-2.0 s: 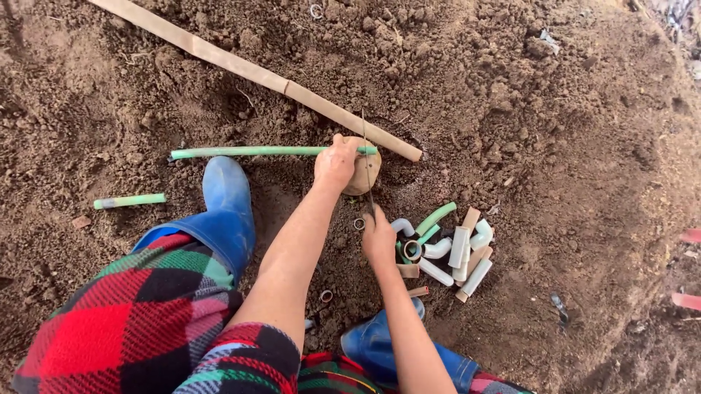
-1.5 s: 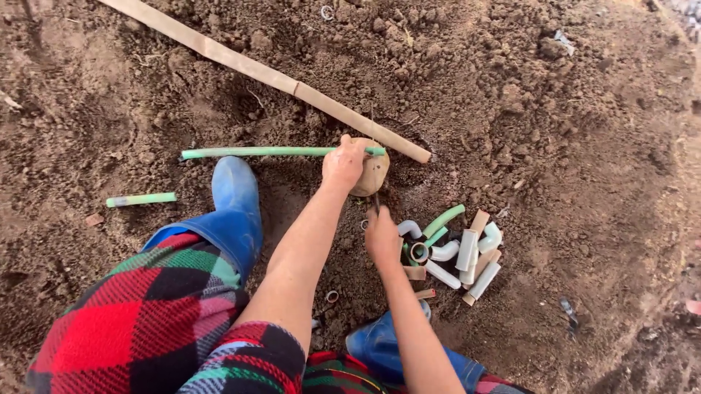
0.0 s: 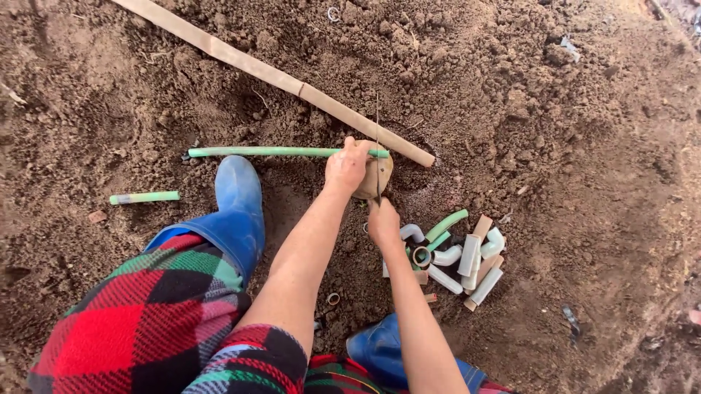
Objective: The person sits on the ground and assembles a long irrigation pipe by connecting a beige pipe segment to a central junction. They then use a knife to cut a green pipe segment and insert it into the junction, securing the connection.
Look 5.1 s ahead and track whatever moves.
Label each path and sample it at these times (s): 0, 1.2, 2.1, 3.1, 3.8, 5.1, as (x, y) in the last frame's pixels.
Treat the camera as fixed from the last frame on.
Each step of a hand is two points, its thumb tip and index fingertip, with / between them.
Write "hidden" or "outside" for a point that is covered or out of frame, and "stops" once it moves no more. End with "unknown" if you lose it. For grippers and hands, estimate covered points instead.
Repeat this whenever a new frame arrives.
thin-bladed knife: (378, 160) (376, 153) (379, 165) (383, 194) (383, 190) (379, 163)
right hand: (377, 199)/(374, 207) (382, 192)/(383, 192) (380, 203)/(380, 211) (384, 237)/(387, 244) (385, 235)/(385, 244) (382, 198)/(389, 202)

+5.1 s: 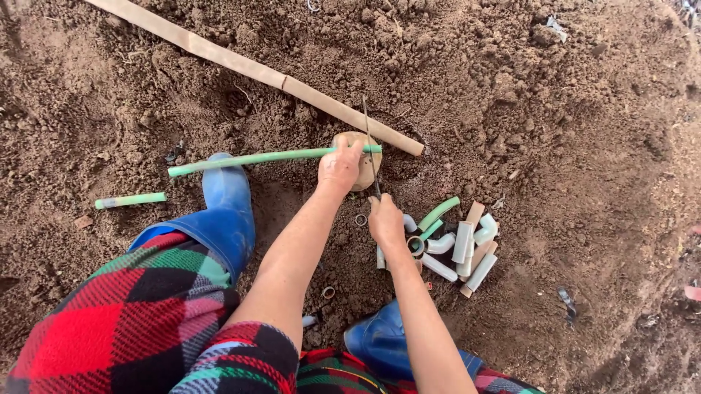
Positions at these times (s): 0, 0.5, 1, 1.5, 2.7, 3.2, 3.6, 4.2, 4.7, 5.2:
thin-bladed knife: (371, 161) (373, 156) (375, 175) (372, 149) (372, 153) (376, 174) (376, 158) (375, 156) (375, 170) (377, 192)
right hand: (376, 197)/(383, 200) (378, 194)/(384, 198) (385, 212)/(393, 205) (379, 187)/(380, 178) (383, 188)/(383, 177) (390, 218)/(387, 206) (382, 196)/(383, 185) (381, 193)/(382, 182) (384, 207)/(381, 196) (384, 234)/(386, 218)

